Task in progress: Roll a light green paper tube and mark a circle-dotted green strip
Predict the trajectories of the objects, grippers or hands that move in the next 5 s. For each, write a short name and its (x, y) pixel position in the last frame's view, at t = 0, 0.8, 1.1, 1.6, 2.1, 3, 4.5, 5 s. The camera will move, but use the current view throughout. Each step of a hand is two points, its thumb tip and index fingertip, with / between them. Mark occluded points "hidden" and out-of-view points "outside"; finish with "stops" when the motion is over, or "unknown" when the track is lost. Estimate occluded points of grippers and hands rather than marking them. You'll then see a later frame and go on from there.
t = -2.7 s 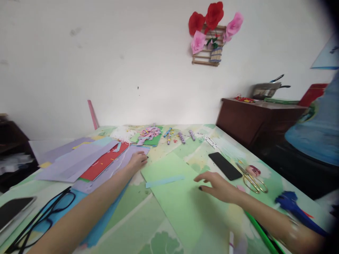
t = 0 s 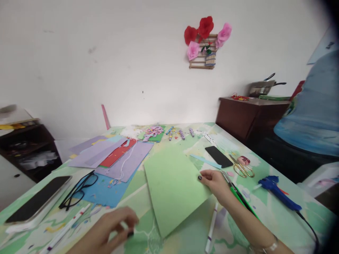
light green paper sheet: (175, 187) (151, 171) (142, 166) (140, 167) (140, 166) (143, 165) (174, 182) (175, 180)
light green paper sheet: hidden hidden hidden hidden hidden (129, 189) (128, 175) (128, 175)
black-framed eyeglasses: (78, 190) (78, 190) (78, 190) (78, 190) (78, 190) (78, 190) (84, 185) (85, 184)
right hand: (197, 177)/(197, 179) (164, 197)/(168, 177) (153, 186)/(159, 174) (153, 181)/(153, 176) (154, 180)/(153, 178) (156, 187)/(158, 178) (198, 207)/(194, 191) (200, 211)/(194, 192)

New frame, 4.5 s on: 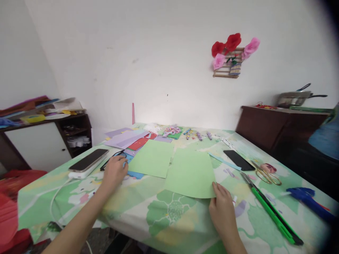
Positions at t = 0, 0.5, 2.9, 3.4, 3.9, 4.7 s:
left hand: (126, 162)/(127, 161) (107, 161)/(106, 163) unknown

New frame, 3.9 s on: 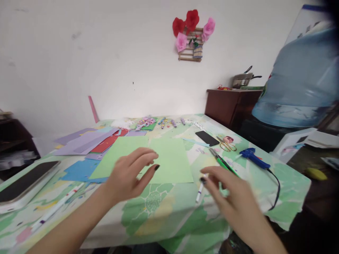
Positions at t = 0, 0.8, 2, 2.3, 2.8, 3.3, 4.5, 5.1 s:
small purple paper scrap: (208, 178) (208, 178) (208, 178) (208, 178) (213, 173) (195, 151) (196, 152) (170, 137)
left hand: (150, 170)/(156, 158) (161, 181)/(168, 176) (166, 179)/(170, 175) (192, 182)/(198, 179) (210, 180)/(210, 187) (191, 148)/(191, 147) (195, 150)/(195, 149) (171, 137)/(170, 136)
right hand: (205, 191)/(201, 182) (219, 165)/(210, 158) (217, 147)/(214, 144) (220, 153)/(215, 148) (227, 152)/(222, 153) (234, 163)/(229, 165) (204, 149)/(199, 152) (172, 137)/(170, 137)

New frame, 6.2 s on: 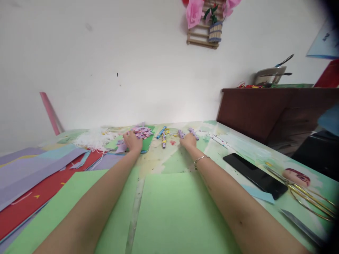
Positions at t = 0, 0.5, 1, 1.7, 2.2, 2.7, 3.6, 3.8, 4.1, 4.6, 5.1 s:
purple decorated paper tube: (181, 134) (184, 136) (180, 135) (169, 122) (173, 127) (173, 128) (173, 129) (174, 130) (177, 137) stops
left hand: (141, 138)/(136, 132) (169, 143)/(172, 143) (167, 144)/(171, 142) (169, 140)/(169, 138) (169, 140)/(169, 138) (169, 140)/(167, 138) (165, 140)/(164, 137) (165, 141)/(166, 138) (167, 143)/(168, 143) (167, 147)/(169, 144) (168, 147)/(171, 142)
right hand: (181, 140)/(185, 137) (186, 140)/(187, 141) (181, 140)/(184, 139) (167, 137)/(169, 137) (185, 130)/(189, 123) (186, 133)/(181, 132) (184, 134)/(182, 131) (188, 133)/(188, 130) (188, 135)/(188, 133) (197, 133)/(193, 133) (183, 137)/(182, 136)

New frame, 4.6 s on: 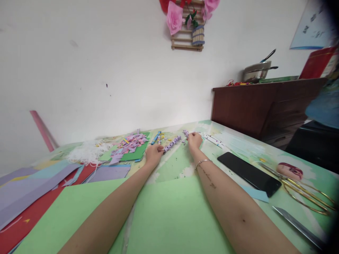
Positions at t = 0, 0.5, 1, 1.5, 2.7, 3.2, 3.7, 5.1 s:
light green paper sheet: (175, 217) (175, 217) (175, 217) (175, 217) outside outside outside hidden
left hand: (162, 153)/(163, 149) (163, 153)/(165, 147) (170, 155)/(171, 150) (152, 161)/(156, 160) unknown
right hand: (190, 136)/(187, 136) (178, 141)/(177, 139) (180, 139)/(179, 139) (173, 151)/(175, 147) unknown

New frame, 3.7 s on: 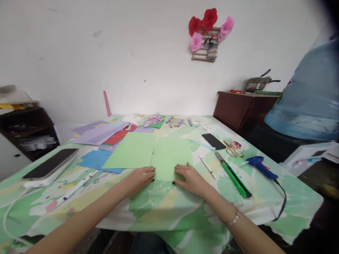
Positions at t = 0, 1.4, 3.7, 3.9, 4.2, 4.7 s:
right hand: (175, 182)/(175, 178) (184, 179)/(181, 173) unknown

